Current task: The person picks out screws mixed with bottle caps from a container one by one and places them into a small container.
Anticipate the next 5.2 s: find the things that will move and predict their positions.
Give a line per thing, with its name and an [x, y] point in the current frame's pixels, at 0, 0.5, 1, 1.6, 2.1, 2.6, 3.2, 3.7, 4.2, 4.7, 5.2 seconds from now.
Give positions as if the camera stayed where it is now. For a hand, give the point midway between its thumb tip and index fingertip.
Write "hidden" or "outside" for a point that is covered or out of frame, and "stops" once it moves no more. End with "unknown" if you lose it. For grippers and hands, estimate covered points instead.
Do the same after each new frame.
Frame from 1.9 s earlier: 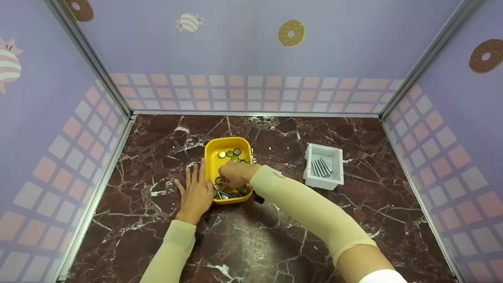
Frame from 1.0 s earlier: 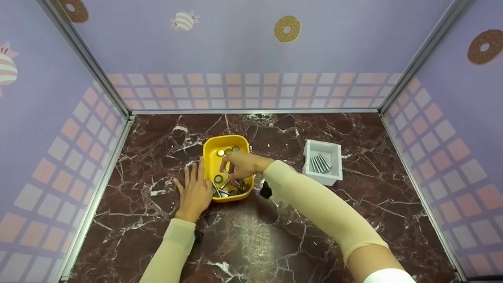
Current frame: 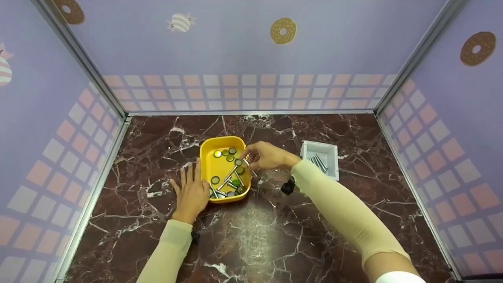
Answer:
silver screw: [248, 164] [266, 162] [284, 159] [302, 156] [313, 154] [315, 158] [314, 161] hidden hidden hidden hidden
right hand: [242, 163] [259, 159] [277, 154] [295, 152] [307, 149] [308, 153] [307, 152] [308, 146] [274, 154] [245, 160] [229, 169]

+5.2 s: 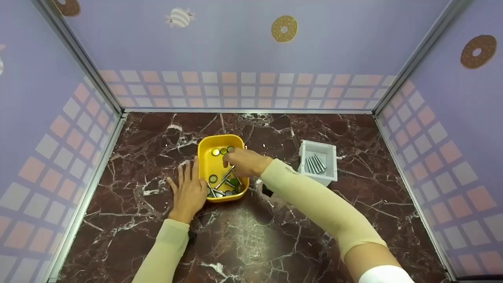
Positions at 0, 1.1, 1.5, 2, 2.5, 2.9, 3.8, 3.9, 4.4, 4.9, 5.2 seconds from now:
silver screw: hidden hidden hidden hidden hidden [225, 172] [230, 174] [232, 173] [240, 170] [262, 165] [277, 163]
right hand: [227, 168] [225, 175] [227, 175] [228, 175] [224, 171] [223, 172] [226, 172] [228, 171] [237, 168] [258, 163] [273, 160]

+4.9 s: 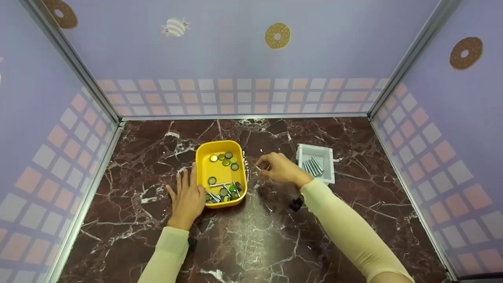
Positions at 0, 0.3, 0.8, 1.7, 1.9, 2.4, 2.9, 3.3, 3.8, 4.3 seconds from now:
silver screw: [259, 169] [274, 167] [291, 160] [306, 155] [309, 155] [311, 155] [310, 157] [309, 160] hidden hidden
right hand: [255, 167] [270, 164] [286, 158] [301, 152] [303, 151] [307, 151] [305, 153] [304, 156] [305, 154] [297, 150]

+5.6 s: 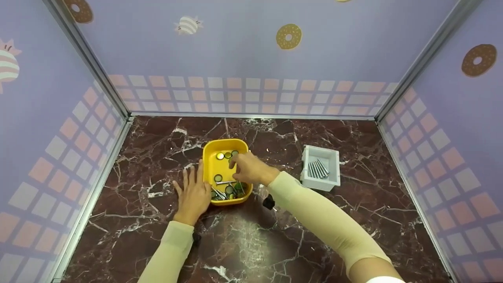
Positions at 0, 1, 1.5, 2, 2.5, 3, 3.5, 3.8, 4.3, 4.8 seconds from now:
silver screw: hidden hidden hidden hidden [229, 175] [234, 168] [244, 164] [256, 164] [273, 161] [293, 160]
right hand: [230, 169] [216, 189] [226, 194] [227, 181] [227, 175] [229, 168] [240, 165] [252, 163] [270, 161] [288, 158]

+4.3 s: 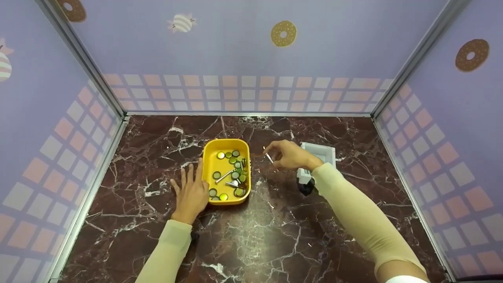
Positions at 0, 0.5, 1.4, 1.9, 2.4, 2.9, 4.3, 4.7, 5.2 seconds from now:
silver screw: [270, 159] [289, 157] [309, 155] [313, 158] [312, 160] hidden hidden hidden hidden
right hand: [266, 158] [284, 155] [303, 152] [307, 154] [308, 155] [308, 147] [226, 169] [220, 177] [225, 184]

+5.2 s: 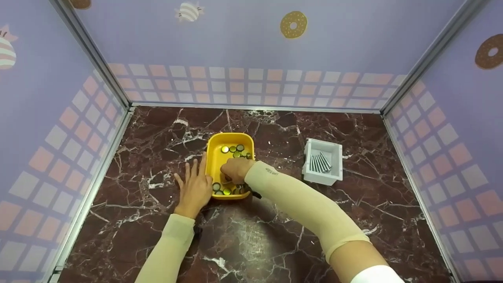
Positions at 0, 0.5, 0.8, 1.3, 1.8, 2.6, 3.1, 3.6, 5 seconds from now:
silver screw: [228, 173] [228, 175] [227, 171] [229, 167] [235, 164] [248, 162] [260, 159] [280, 156] [317, 153]
right hand: [228, 178] [232, 175] [228, 170] [227, 165] [231, 162] [241, 161] [256, 156] [274, 153] [310, 148]

